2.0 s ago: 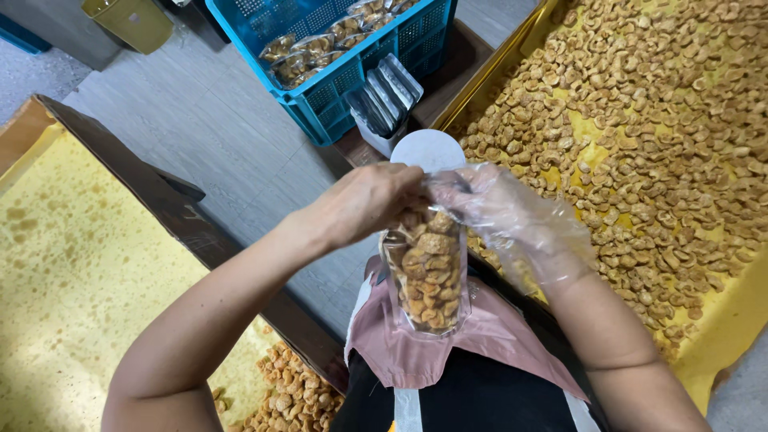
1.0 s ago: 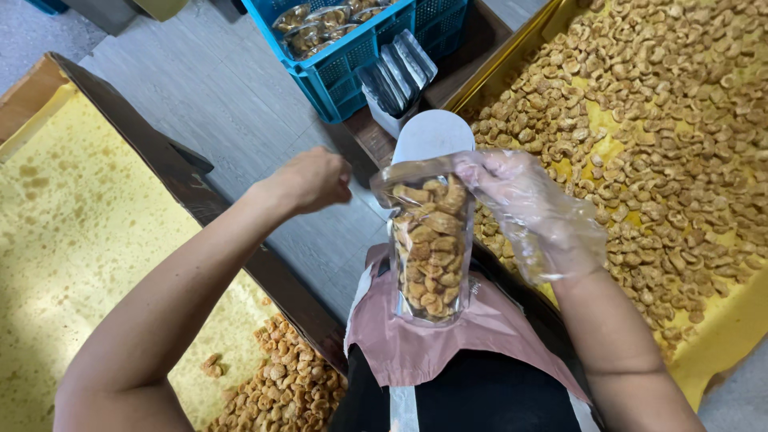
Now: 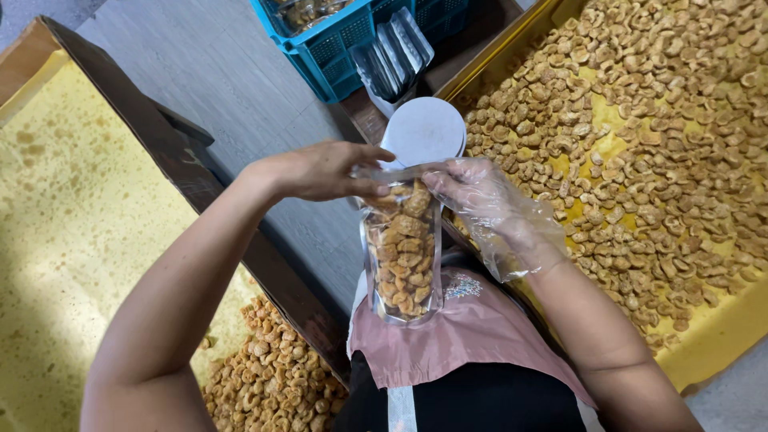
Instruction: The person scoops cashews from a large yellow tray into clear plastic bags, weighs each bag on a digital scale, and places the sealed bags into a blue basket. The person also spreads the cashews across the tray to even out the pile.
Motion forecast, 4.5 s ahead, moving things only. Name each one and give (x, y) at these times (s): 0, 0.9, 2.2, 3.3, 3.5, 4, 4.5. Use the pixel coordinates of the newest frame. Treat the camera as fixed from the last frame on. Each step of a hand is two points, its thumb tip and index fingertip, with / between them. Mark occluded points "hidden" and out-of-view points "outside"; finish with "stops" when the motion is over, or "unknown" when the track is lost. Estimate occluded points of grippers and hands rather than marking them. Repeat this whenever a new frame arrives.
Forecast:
clear pouch full of cashews: (402, 244) outside outside hidden hidden hidden hidden
clear silver-backed plastic pouch: hidden hidden hidden (279, 152) (218, 186) (215, 323) outside
left hand: (381, 187)/(379, 168) outside (363, 145)/(367, 145) (297, 166)/(295, 170) (252, 210)/(240, 207) (241, 331)/(220, 322) outside
right hand: (424, 177)/(413, 170) (398, 59)/(399, 66) (380, 50)/(381, 55) (284, 154)/(297, 164) (247, 198)/(259, 203) (235, 317)/(242, 307) outside

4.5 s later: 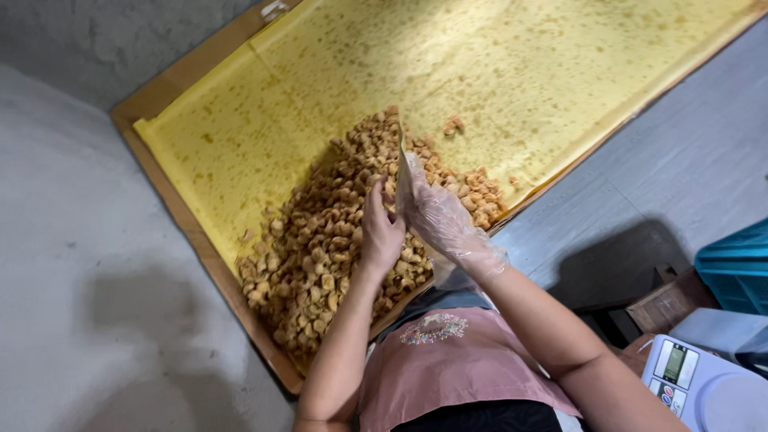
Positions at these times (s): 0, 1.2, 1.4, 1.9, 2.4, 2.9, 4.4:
clear silver-backed plastic pouch: (404, 180) (377, 195) (375, 203) (411, 208) (385, 145) (296, 209) (406, 182)
left hand: (408, 204)/(378, 165) (329, 190)/(328, 186) (332, 198)/(327, 190) (335, 206)/(346, 209) (385, 174)/(387, 165) (285, 235)/(292, 197) (415, 203)/(379, 175)
right hand: (407, 199)/(408, 169) (421, 213)/(416, 212) (411, 217)/(414, 219) (464, 204)/(458, 202) (397, 158)/(393, 161) (376, 246)/(360, 204) (409, 143)/(407, 130)

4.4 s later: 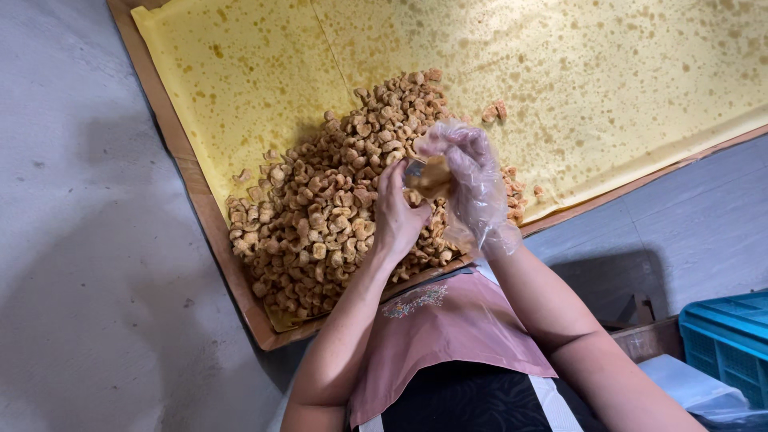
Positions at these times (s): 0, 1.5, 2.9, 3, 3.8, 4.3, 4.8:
clear silver-backed plastic pouch: (427, 178) (388, 201) (428, 176) (425, 176) (386, 192) (366, 173) (365, 187)
left hand: (430, 203)/(400, 162) (388, 225)/(373, 175) (442, 200)/(407, 150) (439, 203)/(406, 153) (375, 216)/(372, 172) (356, 194)/(349, 157) (357, 207)/(346, 165)
right hand: (448, 155)/(448, 134) (438, 188)/(449, 165) (525, 118)/(516, 120) (502, 119)/(497, 122) (412, 119)/(420, 102) (392, 159)/(387, 126) (400, 150)/(389, 140)

